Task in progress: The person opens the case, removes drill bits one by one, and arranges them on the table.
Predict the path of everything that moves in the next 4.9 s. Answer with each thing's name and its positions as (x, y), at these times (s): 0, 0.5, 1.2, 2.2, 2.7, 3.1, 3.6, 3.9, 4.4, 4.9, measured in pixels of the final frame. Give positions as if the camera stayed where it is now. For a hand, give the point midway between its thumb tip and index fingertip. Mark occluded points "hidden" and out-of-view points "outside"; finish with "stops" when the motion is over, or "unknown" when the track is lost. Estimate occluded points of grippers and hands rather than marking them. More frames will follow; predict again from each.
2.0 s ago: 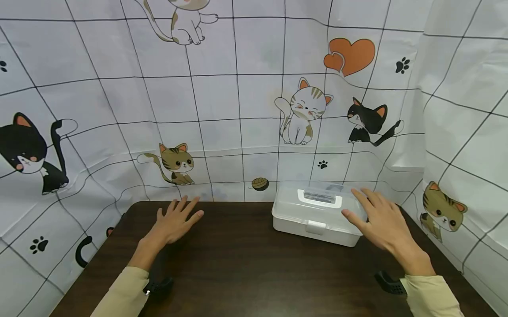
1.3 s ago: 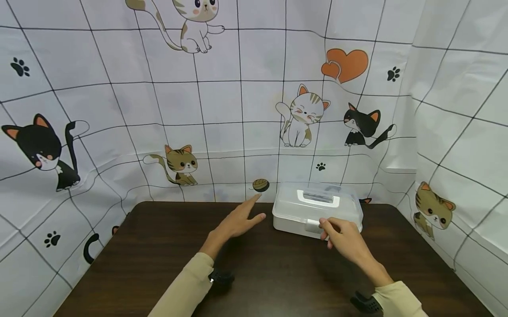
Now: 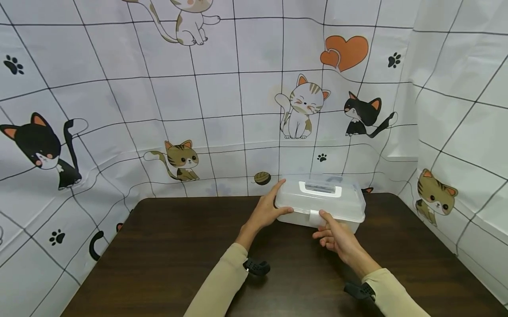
white plastic case with clear lid: (320, 203) (320, 203) (320, 204) (320, 204) (319, 205) (315, 209) (315, 227) (317, 227) (316, 232) (312, 242)
left hand: (285, 194) (285, 194) (283, 195) (282, 195) (281, 185) (275, 174) (270, 170) (269, 173) (265, 173) (261, 183)
right hand: (316, 218) (315, 219) (315, 232) (346, 203) (351, 197) (358, 189) (366, 185) (364, 185) (357, 190) (348, 200)

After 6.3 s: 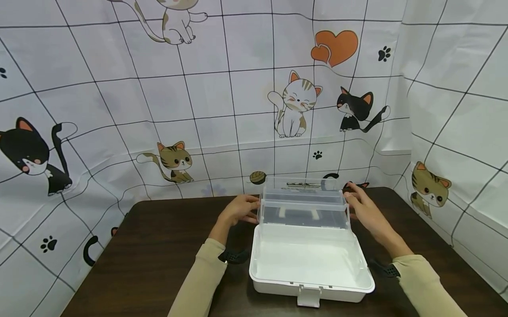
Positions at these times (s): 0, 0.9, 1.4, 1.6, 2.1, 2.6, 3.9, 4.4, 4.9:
thin silver drill bit: hidden hidden hidden hidden (302, 187) (302, 184) (231, 192) (218, 202) (216, 205)
left hand: (258, 201) (250, 176) (283, 180) (284, 186) (284, 189) (284, 188) (217, 191) (205, 201) (204, 203)

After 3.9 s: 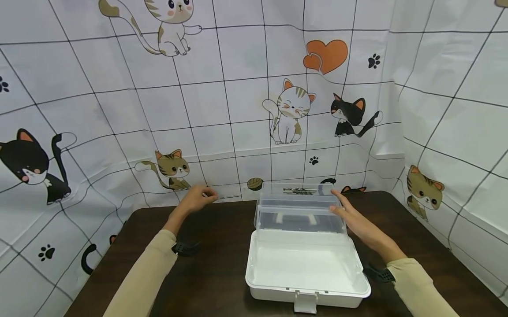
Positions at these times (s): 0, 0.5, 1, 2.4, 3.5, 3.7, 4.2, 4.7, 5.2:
thin silver drill bit: (228, 198) (215, 209) (214, 211) hidden (213, 213) stops
left hand: (214, 197) (203, 207) (201, 209) (260, 183) (285, 195) (285, 195) (284, 194) (285, 192) (285, 182)

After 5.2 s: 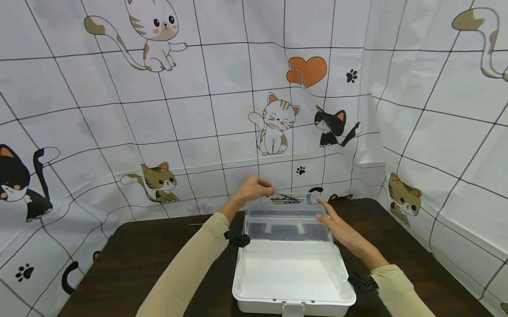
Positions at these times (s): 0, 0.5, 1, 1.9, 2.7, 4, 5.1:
dark twist drill bit: (285, 195) (272, 190) (236, 196) (198, 222) stops
left hand: (272, 191) (259, 185) (225, 189) (193, 216) (188, 224) (199, 207) (267, 196)

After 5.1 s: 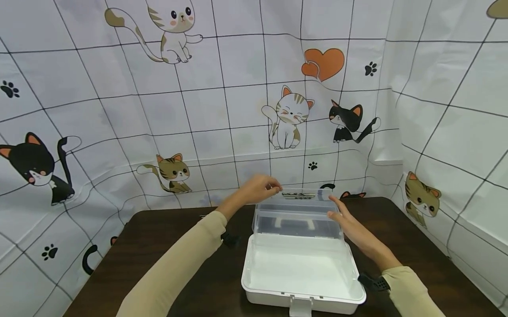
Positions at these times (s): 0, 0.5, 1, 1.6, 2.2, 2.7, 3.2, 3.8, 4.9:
dark twist drill bit: hidden hidden (302, 194) (302, 194) (289, 189) (261, 183) (237, 193) (217, 214) (216, 215)
left hand: (278, 191) (287, 194) (288, 198) (287, 196) (275, 190) (249, 184) (223, 195) (210, 212) (204, 217)

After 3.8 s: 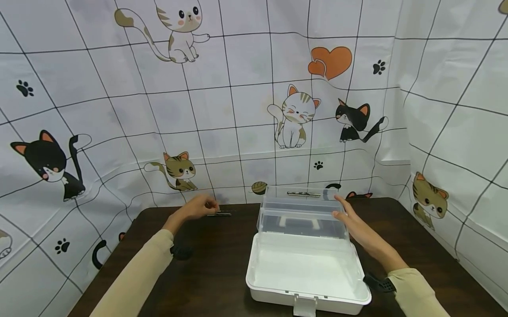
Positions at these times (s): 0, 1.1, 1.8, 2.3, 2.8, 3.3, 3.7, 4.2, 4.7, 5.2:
left hand: (215, 209) (209, 215) (210, 214) (228, 194) (268, 180) (289, 192) (292, 192) (291, 193) stops

